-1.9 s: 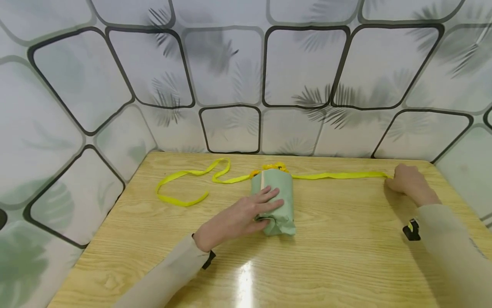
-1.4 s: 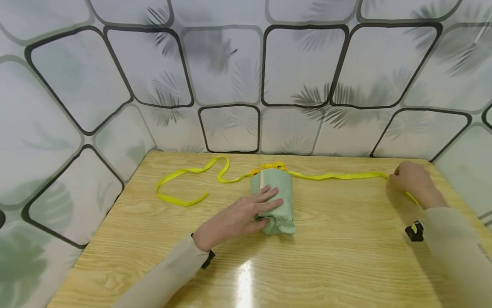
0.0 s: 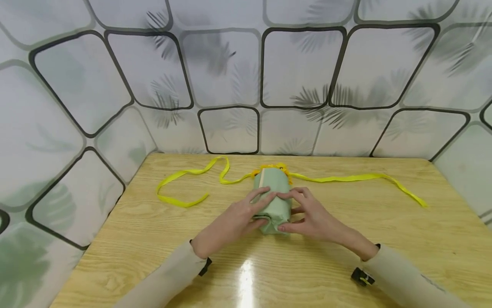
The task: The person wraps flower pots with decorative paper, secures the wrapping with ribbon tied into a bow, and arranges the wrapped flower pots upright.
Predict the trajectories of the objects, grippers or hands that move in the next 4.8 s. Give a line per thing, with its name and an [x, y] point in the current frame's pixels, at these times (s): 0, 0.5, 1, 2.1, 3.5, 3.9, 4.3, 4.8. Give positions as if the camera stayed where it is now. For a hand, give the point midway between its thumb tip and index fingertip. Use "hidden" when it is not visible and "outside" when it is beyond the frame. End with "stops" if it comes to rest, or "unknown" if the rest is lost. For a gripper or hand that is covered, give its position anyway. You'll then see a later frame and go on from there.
sunflower pot wrapped in green paper: [274, 197] [278, 204] [281, 182] [273, 178] [272, 187] stops
long yellow ribbon: [243, 178] [243, 178] [243, 178] [243, 178] [243, 178] [242, 201] [244, 201] [244, 195]
left hand: [272, 208] [279, 216] [278, 198] [270, 185] [256, 190] [195, 201] [217, 182] [259, 148]
right hand: [277, 211] [284, 217] [290, 195] [280, 185] [278, 201] stops

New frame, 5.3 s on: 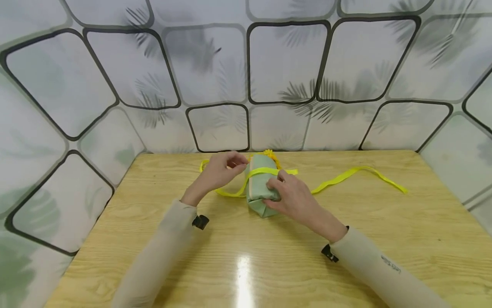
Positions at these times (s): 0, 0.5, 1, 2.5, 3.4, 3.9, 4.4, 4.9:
long yellow ribbon: [234, 195] [242, 199] [217, 185] [286, 193] [283, 188] [277, 185] [272, 176] [268, 175]
left hand: [249, 165] [258, 200] [259, 201] [263, 196] stops
right hand: [268, 197] [268, 197] [274, 179] [323, 190] [287, 181] [282, 185] [321, 179] [337, 172]

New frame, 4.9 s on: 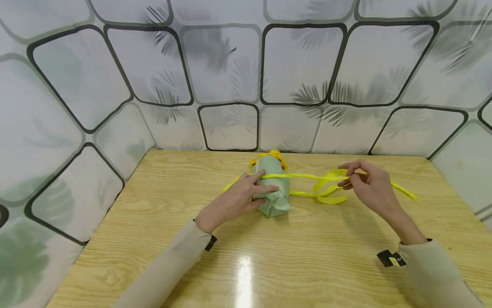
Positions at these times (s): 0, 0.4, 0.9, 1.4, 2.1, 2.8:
right hand: [347, 175] [349, 174] [368, 175] [330, 185] [297, 183] [314, 183]

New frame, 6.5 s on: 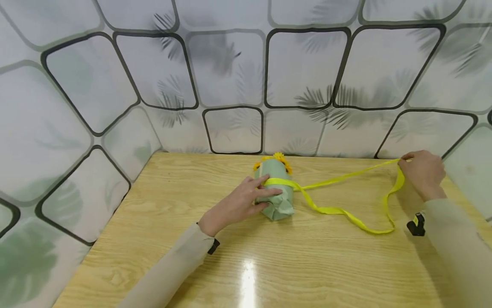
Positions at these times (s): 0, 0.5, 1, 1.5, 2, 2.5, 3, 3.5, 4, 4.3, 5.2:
left hand: [274, 199] [274, 199] [274, 200] [274, 200] [274, 200] [275, 200] [275, 200] [273, 197] [267, 198] [266, 196] [252, 176]
right hand: [403, 161] [410, 148] [416, 154] [396, 148] [347, 154] [304, 168] [279, 165] [285, 190] [277, 199] stops

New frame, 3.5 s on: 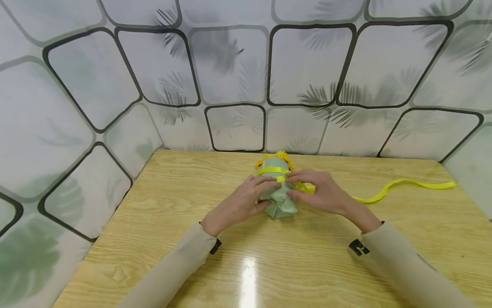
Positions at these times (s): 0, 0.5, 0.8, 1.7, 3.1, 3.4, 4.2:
left hand: [275, 196] [269, 196] [268, 194] [254, 174] [229, 179] [243, 171] [262, 178]
right hand: [287, 188] [279, 197] stops

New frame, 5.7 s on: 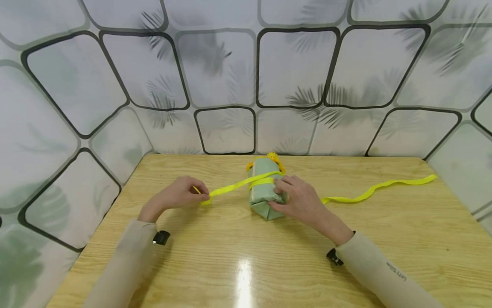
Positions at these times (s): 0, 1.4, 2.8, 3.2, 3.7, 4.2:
left hand: [209, 198] [265, 175] [264, 179] [263, 180] [262, 185] [267, 182]
right hand: [273, 200] [273, 200] [273, 200] [271, 199] [267, 199] [277, 180]

